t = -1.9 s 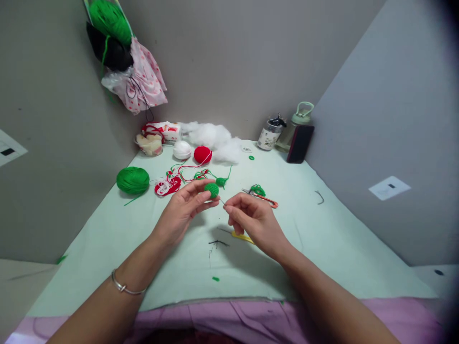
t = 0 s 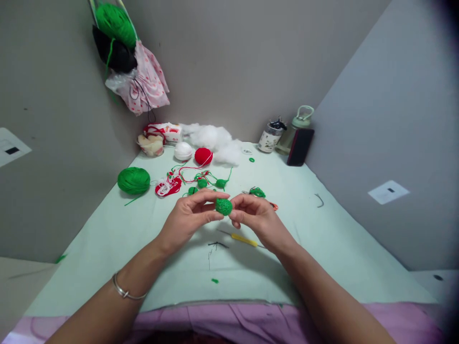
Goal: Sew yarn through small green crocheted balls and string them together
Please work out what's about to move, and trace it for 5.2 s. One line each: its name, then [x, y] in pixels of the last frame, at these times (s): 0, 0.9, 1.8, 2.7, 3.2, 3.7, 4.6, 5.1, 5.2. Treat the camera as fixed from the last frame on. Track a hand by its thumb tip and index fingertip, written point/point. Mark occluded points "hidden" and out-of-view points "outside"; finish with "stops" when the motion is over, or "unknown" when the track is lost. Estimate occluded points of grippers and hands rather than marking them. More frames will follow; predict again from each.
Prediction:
small green crocheted ball: [224, 206] [224, 205] [224, 203] [232, 216] [224, 221] [218, 220] [221, 206] [216, 202] [218, 203]
needle threaded with black yarn: hidden hidden hidden [241, 203] [285, 185] [323, 184] [267, 214] [226, 211] [226, 212]
left hand: [226, 215]/[229, 197] [225, 214]/[226, 196] [225, 211]/[226, 195] [233, 220]/[237, 214] [227, 224]/[223, 222] [220, 219]/[218, 221] [224, 203]/[220, 212] [222, 199]/[215, 206] [223, 200]/[217, 207]
right hand: [227, 213]/[230, 213] [227, 212]/[227, 209] [225, 212]/[227, 209] [244, 190]/[245, 193] [345, 136]/[360, 138] [422, 128]/[423, 167] [224, 216]/[221, 218] [218, 213]/[218, 208] [220, 212]/[216, 210]

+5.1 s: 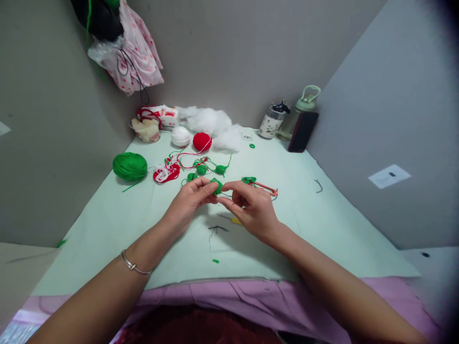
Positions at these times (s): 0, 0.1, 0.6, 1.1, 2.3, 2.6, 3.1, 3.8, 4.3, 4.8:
small green crocheted ball: [216, 186] [218, 187] [214, 185] [215, 186] [221, 188] [222, 190] [221, 187] [219, 184] [228, 196] [232, 195]
needle threaded with black yarn: [227, 196] [227, 197] [252, 204] [252, 204] [242, 205] [243, 206] [242, 208] [239, 216] stops
short black and green yarn scraps: [218, 227] [218, 227] [218, 227] [217, 229] [321, 171] stops
left hand: [223, 183]/[215, 191] [224, 184]/[217, 192] [218, 180]/[211, 188] [219, 181]/[211, 188] [222, 188]/[225, 184] [221, 189]/[222, 185] [219, 186]/[221, 182] [201, 165]/[189, 180] [229, 200]/[229, 180] [233, 208]/[232, 189]
right hand: [218, 198]/[218, 192] [221, 197]/[216, 195] [209, 251]/[211, 228] [227, 231]/[225, 237] [238, 180]/[239, 179] [236, 179]/[232, 173] [230, 185]/[227, 200] [235, 189]/[230, 197] [237, 189]/[232, 198] [242, 184]/[237, 192]

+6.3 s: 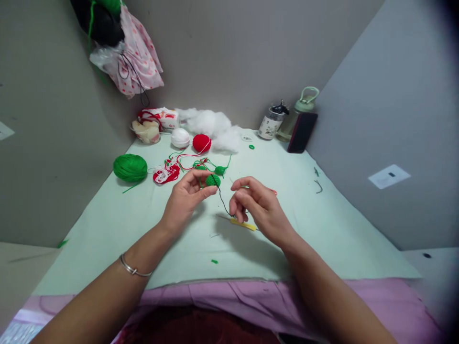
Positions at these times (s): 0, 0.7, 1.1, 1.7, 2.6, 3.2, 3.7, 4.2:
small green crocheted ball: [213, 182] [215, 184] [216, 186] [217, 188] [220, 192] [222, 195] [223, 202] hidden
needle threaded with black yarn: [224, 205] [232, 210] [231, 209] [233, 211] [232, 211] [232, 205] [238, 192] hidden
left hand: [217, 188]/[211, 177] [220, 191]/[212, 180] [221, 192]/[210, 183] [223, 193]/[210, 186] [224, 197]/[221, 186] [227, 204]/[227, 194] [225, 207]/[230, 197] [221, 194]/[224, 192]
right hand: [236, 190]/[230, 192] [227, 199]/[226, 204] [225, 200]/[225, 204] [223, 199]/[226, 202] [223, 197]/[228, 193] [236, 190]/[237, 196] [250, 173]/[251, 179] unknown

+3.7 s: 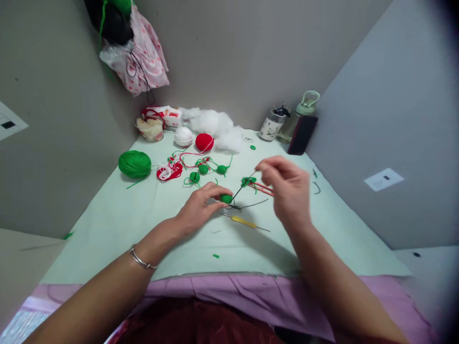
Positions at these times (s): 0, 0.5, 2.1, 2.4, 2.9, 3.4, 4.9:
small green crocheted ball: [226, 199] hidden [260, 244] [263, 229] [262, 209] [231, 191] [223, 185]
needle threaded with black yarn: [241, 189] hidden [306, 202] [270, 223] [264, 219] [228, 205] [228, 208]
left hand: [228, 204]/[233, 194] [224, 190]/[227, 189] [229, 196]/[220, 199] [228, 198]/[207, 205] [231, 198]/[229, 189] [234, 196]/[234, 186] [220, 180]/[225, 181]

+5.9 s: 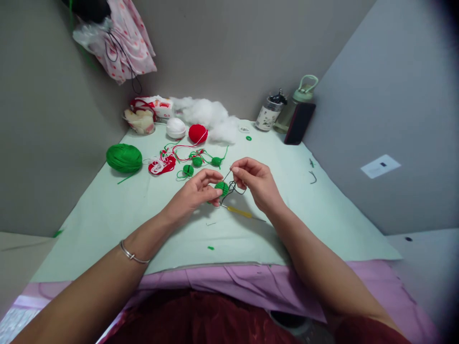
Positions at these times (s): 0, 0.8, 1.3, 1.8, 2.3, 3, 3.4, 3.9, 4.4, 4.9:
small green crocheted ball: [222, 189] [221, 190] [216, 180] [209, 171] [204, 170] [204, 169] [205, 171] [205, 173] [208, 175] [214, 177]
needle threaded with black yarn: [231, 188] [236, 188] [236, 187] [235, 192] [232, 194] [231, 192] [230, 195] stops
left hand: [225, 190]/[222, 181] [224, 184]/[225, 181] [221, 185]/[221, 173] [216, 178]/[215, 167] [211, 171]/[209, 168] [203, 162]/[216, 167] [202, 162]/[211, 168] [203, 165]/[208, 165] [206, 166]/[208, 170] [215, 174]/[210, 172]
right hand: [231, 167]/[232, 170] [234, 168]/[236, 172] [237, 166]/[239, 171] [228, 177]/[229, 182] [222, 184]/[223, 190] [227, 176]/[224, 184] [223, 181]/[222, 185] stops

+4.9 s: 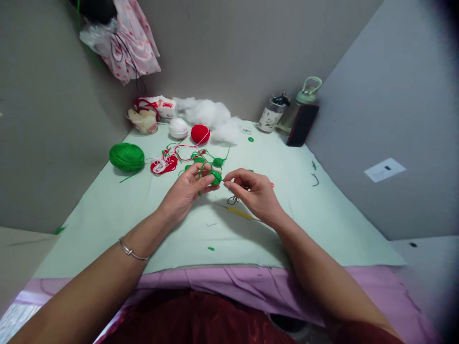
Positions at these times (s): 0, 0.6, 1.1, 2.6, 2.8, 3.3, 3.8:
small green crocheted ball: [215, 178] [215, 181] [223, 188] [217, 182] [218, 185] [223, 185] [215, 184]
needle threaded with black yarn: [232, 199] [228, 199] [233, 192] [230, 195] [229, 194] [227, 196] [220, 200]
left hand: [217, 174]/[211, 172] [224, 188]/[213, 178] [229, 195]/[223, 182] [224, 189]/[216, 179] [227, 193]/[216, 183] [226, 191]/[221, 180] [224, 189]/[222, 179]
right hand: [225, 183]/[224, 185] [228, 188]/[226, 192] [236, 179]/[236, 183] [225, 183]/[223, 186] [227, 185]/[225, 190] [233, 186]/[234, 190] [226, 191]/[225, 196]

